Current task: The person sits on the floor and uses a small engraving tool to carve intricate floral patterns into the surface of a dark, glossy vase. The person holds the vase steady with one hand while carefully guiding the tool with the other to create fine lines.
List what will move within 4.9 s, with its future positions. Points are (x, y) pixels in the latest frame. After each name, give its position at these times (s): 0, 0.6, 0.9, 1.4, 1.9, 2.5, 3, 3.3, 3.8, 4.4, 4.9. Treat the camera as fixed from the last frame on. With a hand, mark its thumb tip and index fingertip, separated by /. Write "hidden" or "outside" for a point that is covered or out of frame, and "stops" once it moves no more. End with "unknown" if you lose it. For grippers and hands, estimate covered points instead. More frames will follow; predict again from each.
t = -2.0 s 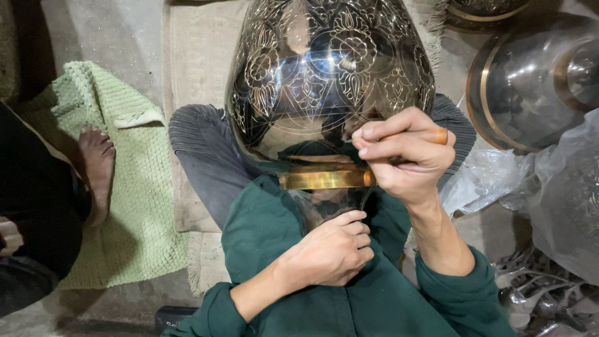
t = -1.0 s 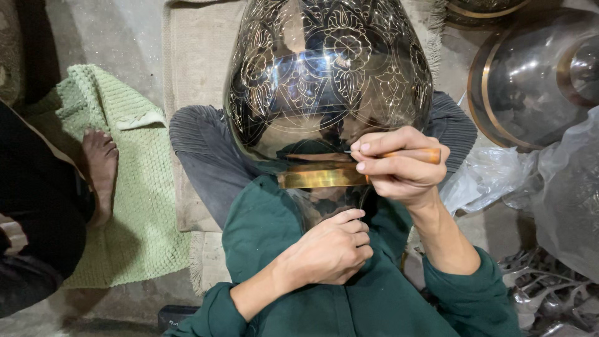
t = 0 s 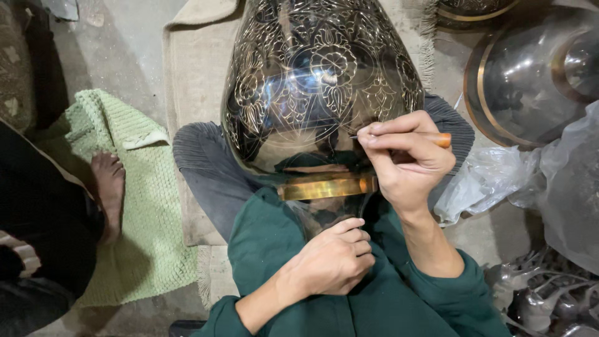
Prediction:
orange-handled engraving tool: (404, 139) (408, 137) (410, 141) (407, 145) (404, 148) (401, 152) (398, 158) (395, 164) (393, 167) (389, 174) (387, 181)
right hand: (362, 133)/(371, 138) (366, 131)/(375, 136) (366, 133)/(375, 139) (366, 137)/(375, 144) (364, 139)/(373, 147) (364, 140)/(371, 151) (363, 145)/(369, 157) (360, 151)/(366, 164) (356, 155)/(363, 168) (354, 165)/(360, 174) (355, 176)/(358, 182)

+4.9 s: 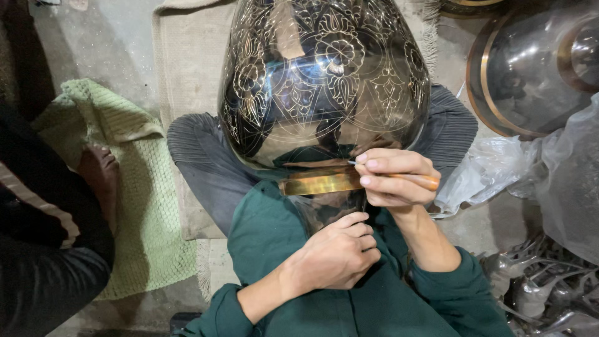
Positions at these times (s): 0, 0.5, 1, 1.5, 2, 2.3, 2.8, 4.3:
orange-handled engraving tool: (394, 174) (403, 139) (401, 121) (401, 124) (401, 125) (400, 129) (399, 143) (413, 128)
right hand: (361, 169)/(364, 176) (359, 136)/(370, 135) (354, 118)/(362, 123) (354, 123)/(363, 132) (355, 126)/(362, 134) (356, 137)/(361, 145) (358, 145)/(362, 153) (369, 126)/(379, 124)

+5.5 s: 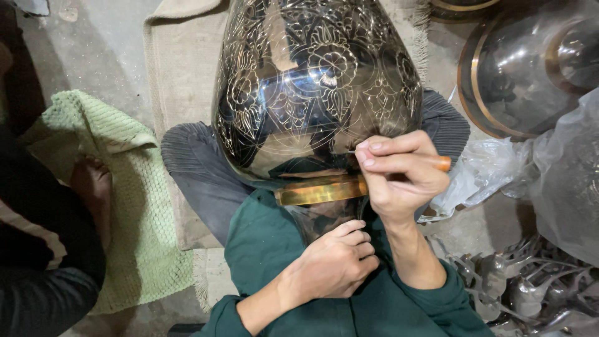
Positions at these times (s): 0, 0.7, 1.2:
orange-handled engraving tool: (401, 158) (399, 165) (395, 172)
right hand: (360, 147)/(368, 159) (359, 151)/(367, 164) (357, 158)/(365, 173)

